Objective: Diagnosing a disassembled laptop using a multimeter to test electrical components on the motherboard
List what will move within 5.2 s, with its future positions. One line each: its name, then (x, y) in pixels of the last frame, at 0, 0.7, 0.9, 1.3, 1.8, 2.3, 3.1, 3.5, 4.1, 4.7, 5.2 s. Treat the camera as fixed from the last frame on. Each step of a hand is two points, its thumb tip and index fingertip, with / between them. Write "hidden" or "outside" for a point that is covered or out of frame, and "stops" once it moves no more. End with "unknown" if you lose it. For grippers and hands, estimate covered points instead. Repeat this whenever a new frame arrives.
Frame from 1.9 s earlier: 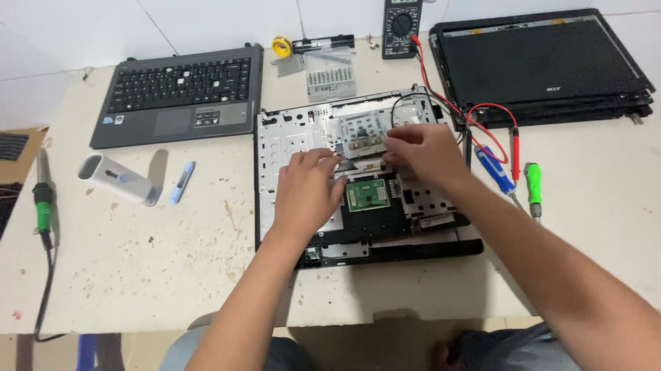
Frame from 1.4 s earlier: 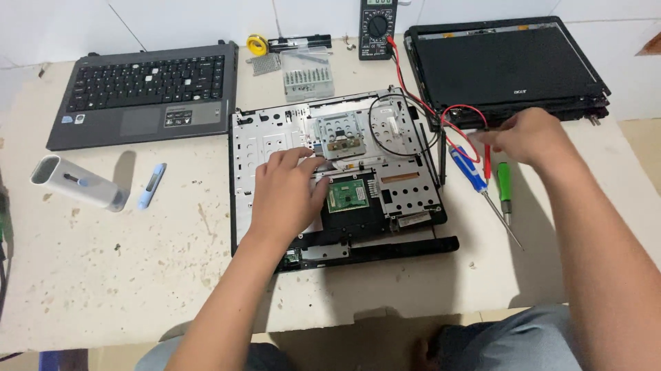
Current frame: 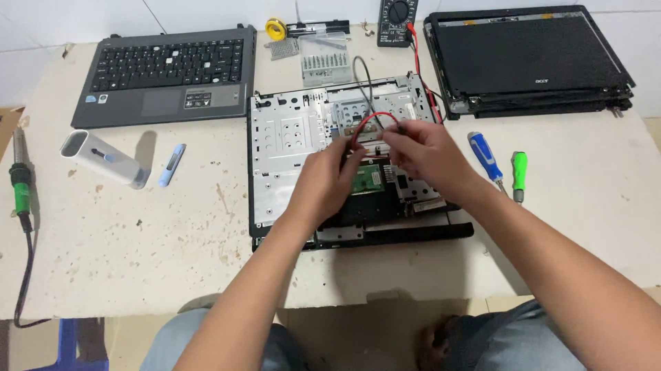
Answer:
red multimeter probe: (402, 131) (402, 150) (402, 148) (404, 146) (421, 108) (384, 101) stops
black multimeter probe: (347, 150) (343, 127) (343, 126) (340, 126) (322, 109) (324, 111) (329, 112) stops
left hand: (362, 153)/(360, 148) (338, 149)/(341, 152) (339, 144)/(341, 151) (332, 145)/(339, 154) (321, 114)/(337, 119) (339, 113)/(340, 108) stops
right hand: (385, 134)/(380, 137) (379, 149)/(383, 152) (379, 146)/(383, 150) (382, 145)/(383, 154) (445, 77)/(411, 96) (376, 96)/(376, 108) (370, 102)/(374, 105) stops

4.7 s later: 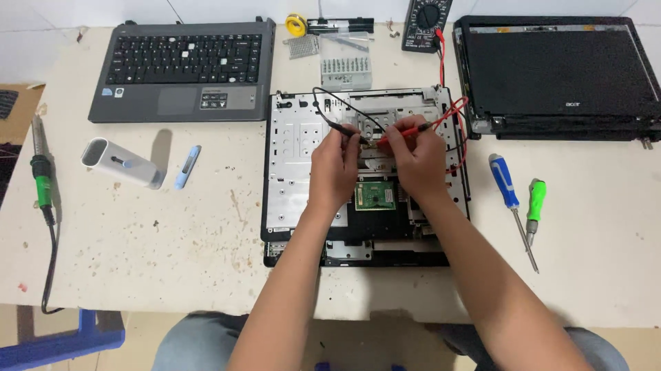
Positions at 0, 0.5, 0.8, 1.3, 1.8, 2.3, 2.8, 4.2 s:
red multimeter probe: (404, 134) (403, 133) (403, 132) (403, 133) (400, 141) (415, 152) (404, 152) (406, 149)
black multimeter probe: (347, 132) (346, 131) (348, 133) (346, 134) (347, 138) (349, 139) (345, 159) (344, 149)
left hand: (354, 136)/(356, 134) (354, 132)/(357, 133) (356, 134)/(358, 132) (353, 134)/(355, 135) (353, 138)/(354, 140) (358, 142)/(358, 142) (361, 166)/(360, 160) (350, 158)/(350, 154)
right hand: (390, 125)/(393, 129) (389, 125)/(392, 128) (390, 122)/(393, 127) (389, 125)/(391, 129) (387, 134)/(387, 141) (403, 150)/(395, 148) (399, 154)/(398, 148) (404, 151)/(404, 146)

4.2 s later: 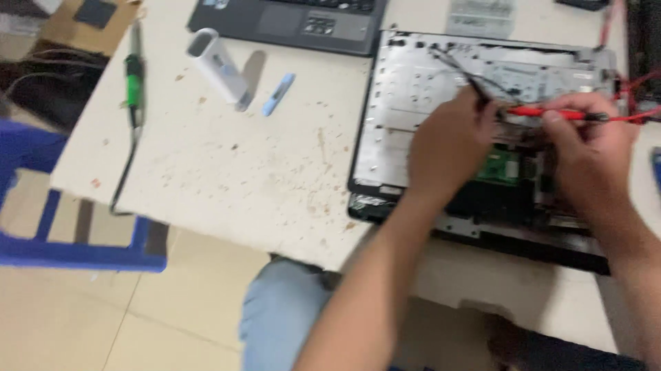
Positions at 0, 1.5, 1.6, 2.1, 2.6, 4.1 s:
red multimeter probe: (556, 113) (557, 114) (559, 112) (599, 111) (562, 115) (559, 133)
black multimeter probe: (482, 95) (485, 98) (486, 96) (488, 101) (519, 116) (520, 111)
left hand: (492, 105)/(484, 105) (500, 108)/(495, 103) (500, 106)/(497, 102) (501, 112)/(498, 103) (534, 123)/(531, 117) (493, 114)/(481, 125)
right hand: (552, 116)/(552, 109) (551, 116)/(548, 108) (553, 114)/(550, 107) (593, 112)/(583, 104) (545, 131)/(547, 102) (544, 131)/(551, 122)

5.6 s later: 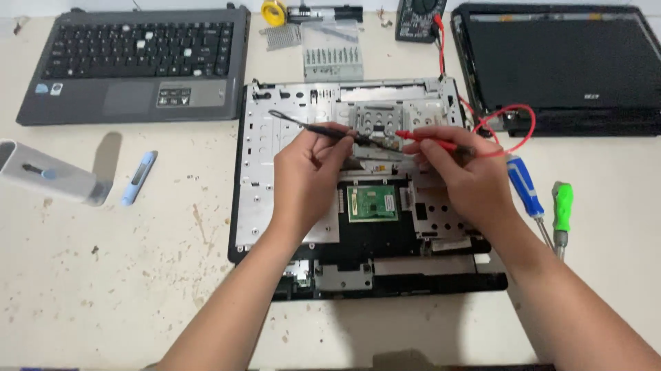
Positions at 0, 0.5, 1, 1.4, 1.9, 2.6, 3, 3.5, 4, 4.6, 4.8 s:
black multimeter probe: (339, 134) (328, 140) (332, 147) (336, 147) (360, 154) (353, 151) (360, 157) stops
left hand: (347, 142)/(346, 131) (349, 146)/(347, 142) (348, 147)/(343, 147) (353, 149)/(350, 146) (379, 163)/(372, 159) (362, 155)/(365, 139) (374, 161)/(377, 149) (368, 159)/(372, 149) stops
right hand: (420, 147)/(415, 137) (412, 144)/(419, 136) (432, 133)/(423, 129) (433, 133)/(425, 129) (435, 135)/(425, 130) (440, 133)/(431, 141) (441, 135)/(430, 146) (439, 136)/(429, 147) stops

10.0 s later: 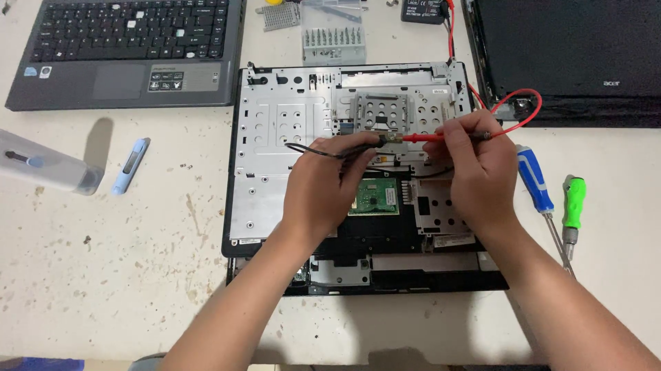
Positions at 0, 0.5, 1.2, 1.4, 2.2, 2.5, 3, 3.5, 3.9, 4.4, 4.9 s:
red multimeter probe: (441, 137) (440, 137) (439, 136) (440, 137) (439, 137) (439, 137) (440, 136) (417, 141) stops
black multimeter probe: (360, 148) (360, 148) (362, 151) (363, 151) (362, 152) (359, 148) (335, 138) (336, 139) (336, 139) (338, 139) (332, 137)
left hand: (369, 153)/(377, 139) (372, 152)/(375, 140) (373, 152)/(376, 141) (374, 154)/(377, 141) (374, 154)/(377, 144) (372, 150)/(376, 140) (349, 140)/(354, 133) (350, 138)/(353, 133) (351, 140)/(354, 134) (351, 141)/(353, 135) (345, 139)/(348, 133)
right hand: (451, 123)/(441, 135) (448, 124)/(437, 136) (449, 122)/(437, 135) (446, 123)/(436, 135) (447, 123)/(435, 135) (445, 123)/(436, 135) (446, 122)/(436, 135) (420, 135)/(414, 136) (418, 135)/(411, 139) stops

